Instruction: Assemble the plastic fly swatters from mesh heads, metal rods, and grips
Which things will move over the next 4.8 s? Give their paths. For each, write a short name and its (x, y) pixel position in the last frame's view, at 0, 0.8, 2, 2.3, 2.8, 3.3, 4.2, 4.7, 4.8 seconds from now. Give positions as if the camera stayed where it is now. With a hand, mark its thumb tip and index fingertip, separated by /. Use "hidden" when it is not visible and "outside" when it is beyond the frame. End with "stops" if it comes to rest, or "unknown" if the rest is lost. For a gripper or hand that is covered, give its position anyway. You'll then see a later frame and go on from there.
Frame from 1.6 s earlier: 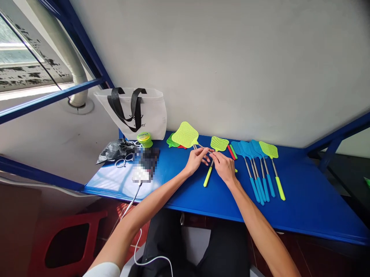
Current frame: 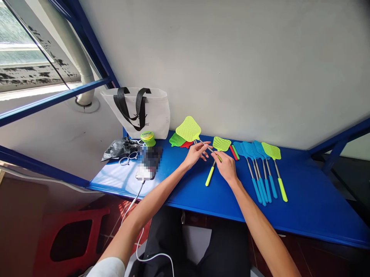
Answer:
lime fly swatter: (205, 145) (205, 151) (201, 162) (202, 165) stops
green mesh swatter head: (177, 140) (177, 140) (177, 140) (177, 140) (177, 140) (180, 139) (187, 140) stops
red mesh swatter head: (187, 144) (187, 144) (187, 144) (187, 144) (187, 144) (187, 137) (179, 143) (190, 147) (190, 147)
left hand: (209, 144)/(211, 143) (207, 142)/(210, 147) (204, 152)/(202, 158) (205, 154)/(203, 159) (202, 151)/(198, 152) (197, 147)/(195, 140) (203, 151)/(203, 144) (203, 154)/(199, 155) (204, 156)/(198, 163)
right hand: (213, 153)/(210, 152) (206, 159)/(210, 169) (217, 158)/(219, 165) (213, 161)/(216, 168) (212, 158)/(216, 167) (213, 157)/(216, 166) (209, 160)/(214, 167) (214, 156)/(216, 162) (214, 157)/(215, 162)

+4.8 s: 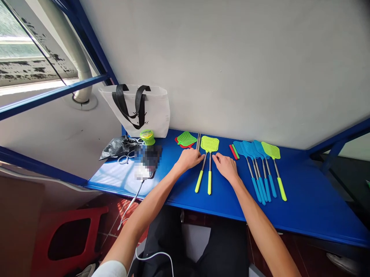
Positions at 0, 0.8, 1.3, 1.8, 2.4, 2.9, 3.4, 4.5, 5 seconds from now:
lime fly swatter: (203, 164) (210, 164) (219, 161) (271, 164) (276, 167) (282, 170) hidden (274, 170) (274, 170)
lime fly swatter: (210, 165) (213, 164) (222, 161) (273, 163) (279, 167) (285, 170) hidden (278, 170) (278, 170)
metal rod: (199, 143) (199, 143) (199, 143) (199, 143) (199, 143) (199, 143) (199, 143) (199, 143) (204, 151)
left hand: (205, 156)/(198, 162) (196, 141)/(195, 147) (185, 140)/(185, 137) (186, 140)/(186, 136) (187, 140)/(186, 137) (187, 140)/(186, 137) (187, 140)/(186, 137) (192, 142)/(188, 135) (192, 142)/(188, 135)
right hand: (214, 156)/(216, 161) (210, 160)/(214, 162) (216, 156)/(219, 161) (263, 156)/(266, 160) (273, 160)/(277, 164) (280, 164)/(282, 167) unknown

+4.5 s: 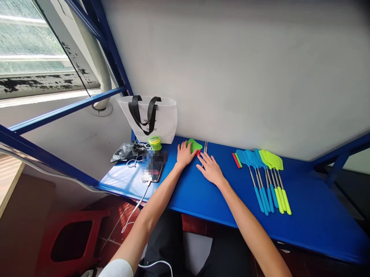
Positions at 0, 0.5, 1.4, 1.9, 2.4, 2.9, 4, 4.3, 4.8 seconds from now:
metal rod: (205, 148) (206, 152) (211, 177) (208, 175) (202, 172) (204, 169) (200, 151) (195, 146) (202, 146)
metal rod: (207, 148) (210, 155) (216, 173) (209, 169) stops
green handle grip: (239, 160) (239, 160) (239, 160) (234, 158) (228, 156) (220, 162) (220, 157) (211, 164) (214, 162)
red handle grip: (236, 161) (236, 161) (236, 161) (231, 159) (226, 157) (216, 159) (219, 158) stops
left hand: (196, 149)/(192, 142) (196, 149)/(192, 142) (198, 150)/(199, 145) (208, 155)/(208, 150) (207, 163)/(203, 165) (207, 160)/(204, 165) (198, 142)/(196, 150) (194, 138)/(191, 144) (204, 143)/(200, 147)
right hand: (197, 165)/(195, 158) (198, 165)/(201, 156) (209, 160)/(211, 157) (224, 158)/(225, 151) (226, 159)/(229, 155) (217, 162)/(221, 164) (218, 158)/(220, 162) (207, 161)/(208, 164) (209, 158)/(209, 161)

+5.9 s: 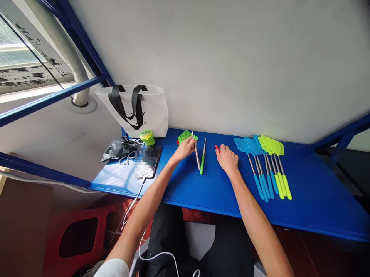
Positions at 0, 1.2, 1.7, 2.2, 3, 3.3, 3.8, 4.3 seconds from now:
metal rod: (196, 151) (199, 139) (207, 150) stops
green handle grip: (202, 165) (202, 165) (195, 164) (203, 169) stops
red handle grip: (217, 148) (210, 153) (209, 170) stops
left hand: (198, 138)/(193, 145) (202, 136)/(200, 143) (201, 149)/(196, 156) (204, 153)/(200, 161) (202, 149)/(201, 151) stops
right hand: (217, 149)/(220, 151) (204, 150)/(204, 150) (207, 153)/(209, 160) (216, 150)/(217, 155) (212, 150)/(210, 146) stops

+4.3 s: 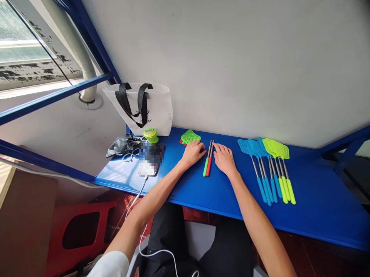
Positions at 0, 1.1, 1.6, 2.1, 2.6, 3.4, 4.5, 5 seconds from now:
green mesh swatter head: (191, 137) (191, 125) (187, 134) (191, 147) (189, 129) (195, 131) (200, 133) (199, 134)
metal rod: (209, 151) (209, 151) (210, 153) (213, 155) (212, 155) (217, 151) (220, 153) (217, 154)
metal rod: (212, 150) (212, 150) (212, 150) (212, 150) (211, 149) (205, 155) stops
green handle grip: (206, 167) (206, 167) (211, 174) (217, 177) (219, 178) (240, 171) (241, 171) (236, 175)
left hand: (204, 150)/(203, 149) (189, 128)/(189, 130) (192, 134)/(184, 129) (194, 148)/(188, 141) (192, 131)/(189, 128) (197, 133)/(189, 123) (201, 137)/(195, 124) (202, 135)/(195, 124)
right hand: (215, 151)/(212, 144) (205, 155)/(204, 148) (210, 156)/(205, 149) (213, 156)/(208, 149) (212, 154)/(209, 147) (214, 147)/(211, 145) (214, 148)/(211, 148) (212, 148)/(208, 149)

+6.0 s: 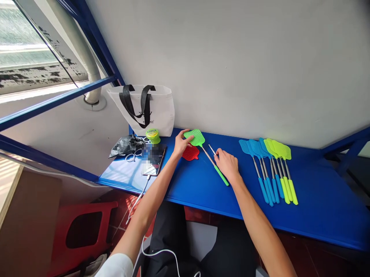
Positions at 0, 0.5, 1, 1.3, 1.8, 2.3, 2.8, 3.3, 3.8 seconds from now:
green mesh swatter head: (195, 138) (200, 135) (203, 137) (203, 135) (203, 139) (207, 142) stops
red mesh swatter head: (191, 152) (191, 152) (191, 152) (191, 152) (191, 152) (191, 152) (191, 152) (193, 151) (203, 144)
metal rod: (209, 157) (213, 155) (214, 163) (215, 163) (208, 160) stops
metal rod: (213, 152) (217, 150) (217, 150) (217, 150) (217, 150) (217, 150) (217, 150) (222, 153) (230, 154)
green handle grip: (222, 176) (224, 181) (227, 188) (227, 187) (213, 185) (212, 182) stops
left hand: (195, 134)/(190, 130) (198, 134)/(193, 129) (201, 135)/(199, 128) (202, 137)/(199, 126) (202, 139)/(194, 129) (197, 144)/(199, 141) (197, 143)/(199, 141) (196, 149)/(186, 143) (201, 139)/(197, 138)
right hand: (216, 156)/(217, 155) (208, 151)/(209, 155) (208, 151)/(208, 159) (208, 149)/(207, 157) (205, 155)/(207, 162) (215, 150)/(216, 153) (226, 149)/(222, 146) (218, 153)/(219, 144) (224, 153)/(224, 152)

